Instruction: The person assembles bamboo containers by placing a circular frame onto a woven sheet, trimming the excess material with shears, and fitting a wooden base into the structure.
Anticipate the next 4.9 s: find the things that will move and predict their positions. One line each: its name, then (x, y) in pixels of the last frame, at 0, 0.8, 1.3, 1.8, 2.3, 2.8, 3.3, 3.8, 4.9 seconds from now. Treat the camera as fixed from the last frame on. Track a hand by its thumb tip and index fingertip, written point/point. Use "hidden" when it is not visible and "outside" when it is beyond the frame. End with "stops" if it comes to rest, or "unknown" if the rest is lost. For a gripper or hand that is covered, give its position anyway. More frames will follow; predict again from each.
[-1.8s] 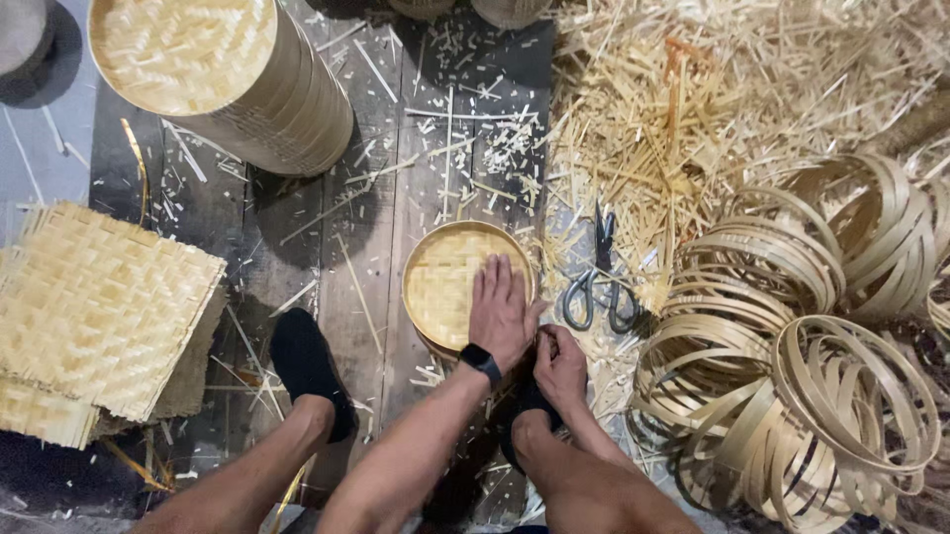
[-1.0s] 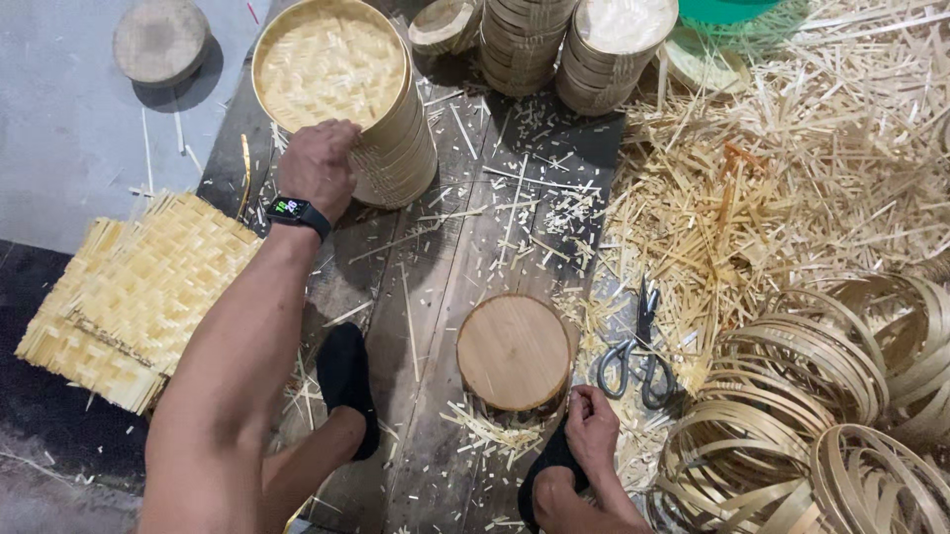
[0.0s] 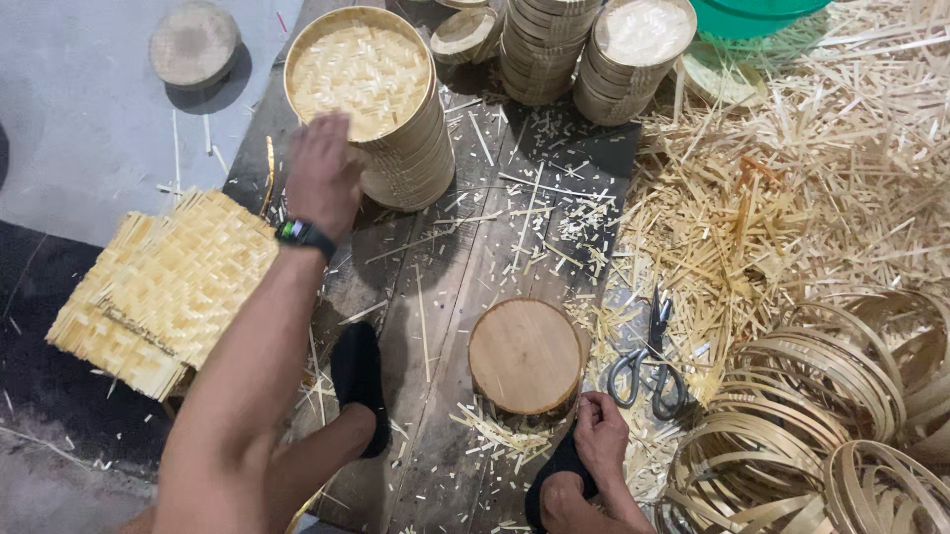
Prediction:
round woven bamboo tray: (358, 74) (360, 71) (366, 73) (378, 109) stops
square woven bamboo sheet: (196, 279) (196, 279) (196, 279) (196, 279) (185, 275) (219, 258) (536, 357) (526, 350) (531, 344)
left hand: (355, 163)/(344, 114) (371, 146)/(379, 129) (362, 148)/(383, 135) (338, 277)/(278, 210) (227, 278)/(226, 279) (256, 254)/(258, 253) (525, 423)/(532, 410) (473, 343)/(461, 336) (516, 410)/(511, 414)
right hand: (584, 400)/(584, 397) (585, 397)/(586, 395) (587, 397)/(589, 395) (586, 394)/(587, 395) (584, 395)/(587, 396) (586, 397)/(585, 398) (578, 382)/(581, 374) (573, 372)/(583, 369) (526, 387)/(534, 350)

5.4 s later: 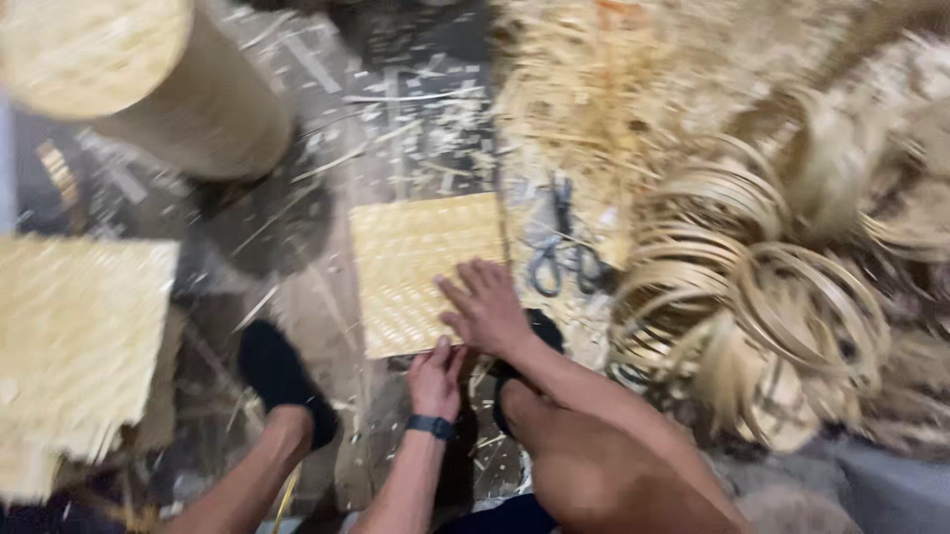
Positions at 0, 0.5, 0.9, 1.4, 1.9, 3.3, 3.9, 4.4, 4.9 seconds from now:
thin bamboo ring: hidden (848, 313) (833, 286) (897, 262) (631, 410) (449, 310) (426, 283) (431, 262) (436, 269)
left hand: (443, 343)/(442, 337) (471, 340)/(475, 352) (527, 350)/(526, 351) (486, 302)/(482, 297) (601, 323)/(611, 284) (340, 223)/(356, 262) (321, 233)/(340, 259) (352, 251)/(363, 255) (382, 276)/(370, 272)
right hand: (445, 315)/(440, 277) (861, 286)/(903, 270) (937, 300)/(934, 307) outside (666, 320)/(657, 306) (552, 220)/(523, 264) (518, 241)/(510, 228) (493, 248)/(497, 232) (493, 257)/(501, 243)

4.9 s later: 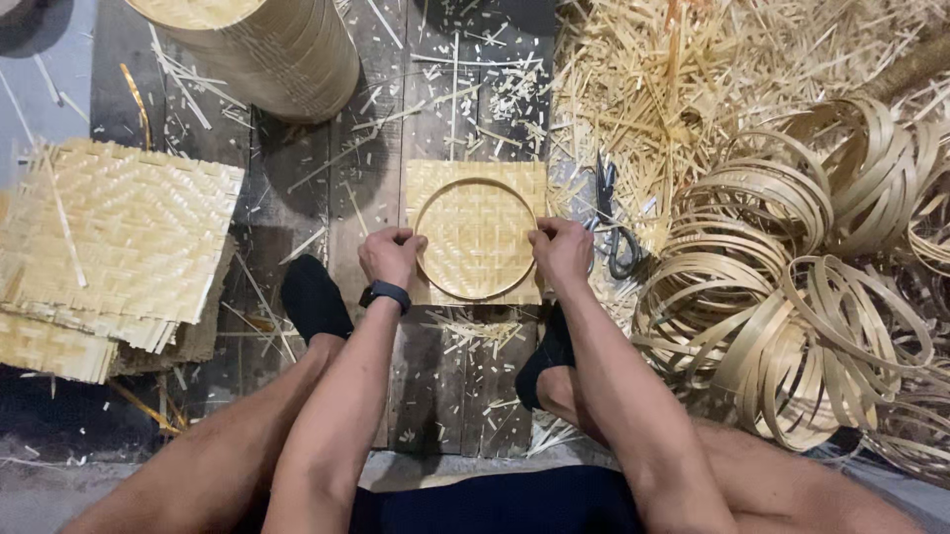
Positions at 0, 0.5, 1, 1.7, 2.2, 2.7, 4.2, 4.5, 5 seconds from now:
square woven bamboo sheet: (475, 233) (475, 233) (475, 233) (475, 233) (486, 233) (488, 244) (496, 228) (486, 238) (479, 242)
thin bamboo ring: (475, 239) (480, 239) (481, 244) (481, 247) (490, 243) (491, 253) (492, 242) (486, 240) (479, 242)
left hand: (420, 240)/(409, 234) (425, 238)/(411, 235) (424, 245)/(413, 239) (435, 220)/(430, 207) (486, 187)/(486, 178) (487, 193)/(485, 184) (483, 181)/(481, 181) (483, 175)/(481, 175) (478, 182)/(469, 183)
right hand: (535, 234)/(543, 221) (540, 229)/(546, 222) (540, 235)/(545, 228) (491, 287)/(499, 219) (460, 304)/(459, 253) (492, 305)/(495, 314) (453, 294)/(459, 264) (504, 184)/(502, 179) (505, 182)/(510, 185)

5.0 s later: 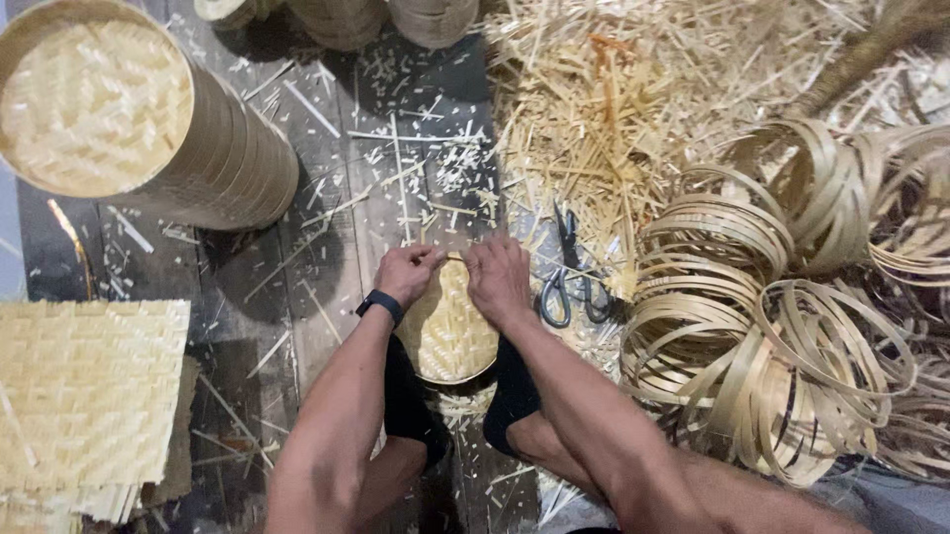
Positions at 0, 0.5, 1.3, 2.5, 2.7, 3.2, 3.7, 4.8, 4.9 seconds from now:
square woven bamboo sheet: (451, 316) (450, 321) (444, 327) (449, 332) (448, 327) (479, 352) (444, 311) (460, 293) (461, 292)
round wooden mould with block foot: hidden hidden hidden hidden hidden (483, 344) (449, 312) (462, 296) (464, 295)
black metal shears: (572, 271) (572, 271) (572, 271) (572, 271) (572, 271) (587, 288) (581, 290) (535, 291) (540, 287)
left hand: (442, 253)/(434, 252) (447, 257)/(438, 255) (388, 297)/(389, 305) (391, 314)/(397, 321) (409, 320)/(400, 310) (470, 400)/(485, 393) (438, 317)/(415, 300) (480, 315)/(447, 272) (480, 315)/(447, 272)
right hand: (468, 258)/(475, 256) (474, 249)/(477, 270) (390, 274)/(424, 266) (386, 288)/(399, 284) (518, 247)/(526, 235) (577, 314)/(591, 311) (571, 312)/(577, 307) (540, 309)/(571, 300) (552, 308)/(574, 300)

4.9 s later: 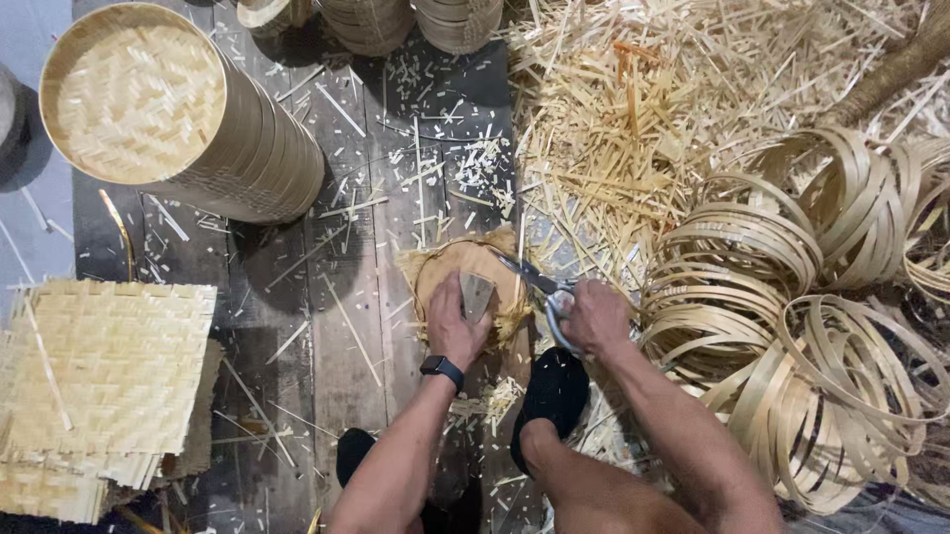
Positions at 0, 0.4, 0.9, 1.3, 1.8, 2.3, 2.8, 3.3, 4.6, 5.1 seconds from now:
square woven bamboo sheet: (465, 288) (470, 293) (479, 303) (477, 306) (474, 304) (469, 312) (460, 315) (460, 309) (469, 313) (467, 315)
round wooden mould with block foot: (469, 291) (473, 295) (481, 305) (481, 309) (480, 307) (475, 315) (468, 318) stops
black metal shears: (546, 288) (550, 284) (554, 283) (542, 279) (541, 278) (543, 283) (543, 289) (539, 290) (535, 302) (541, 306)
left hand: (484, 312)/(453, 268) (485, 316)/(459, 269) (482, 333)/(475, 279) (475, 337)/(484, 283) (499, 321)/(490, 287) (487, 342)/(493, 312) (489, 328)/(480, 299) (479, 327)/(440, 281) (497, 324)/(478, 289) (494, 326)/(480, 290)
right hand: (558, 309)/(582, 303) (562, 298)/(581, 296) (576, 296)/(590, 289) (570, 294)/(585, 283) (564, 283)/(581, 280) (570, 290)/(582, 284) (571, 295)/(581, 284) (558, 301)/(580, 300) (538, 319)/(580, 300) (543, 326)/(584, 308)

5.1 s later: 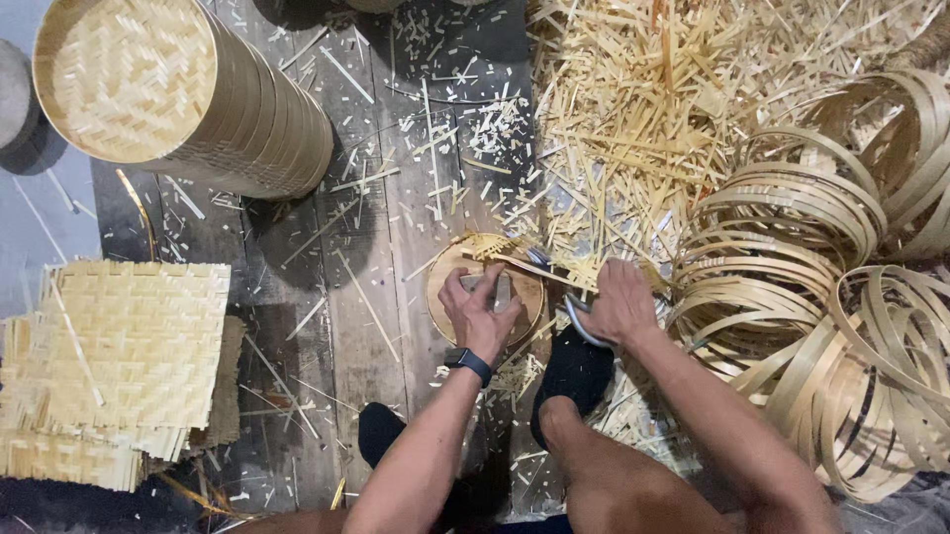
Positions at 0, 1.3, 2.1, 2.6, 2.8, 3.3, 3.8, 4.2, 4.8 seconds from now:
thin bamboo ring: hidden hidden hidden hidden (483, 308) (490, 315) (493, 313) (491, 311) (491, 281)
round wooden mould with block foot: (485, 294) (486, 302) (487, 306) (485, 307) (483, 308) (490, 317) (493, 316) (491, 312) (492, 305)
black metal shears: (564, 282) (559, 275) (559, 269) (555, 270) (561, 274) (619, 223) stops
left hand: (513, 302)/(498, 265) (510, 324)/(515, 298) (508, 340)/(505, 280) (488, 345)/(507, 290) (486, 332)/(511, 293) (505, 276)/(487, 254) (517, 275)/(507, 256) (449, 259)/(443, 262) (475, 292)/(475, 271)
right hand: (566, 302)/(611, 284) (572, 291)/(599, 273) (594, 282)/(601, 269) (572, 285)/(589, 269) (590, 280)/(601, 274) (552, 297)/(559, 295) (538, 298)/(546, 302) (536, 299)/(552, 290) (499, 290)/(497, 262)

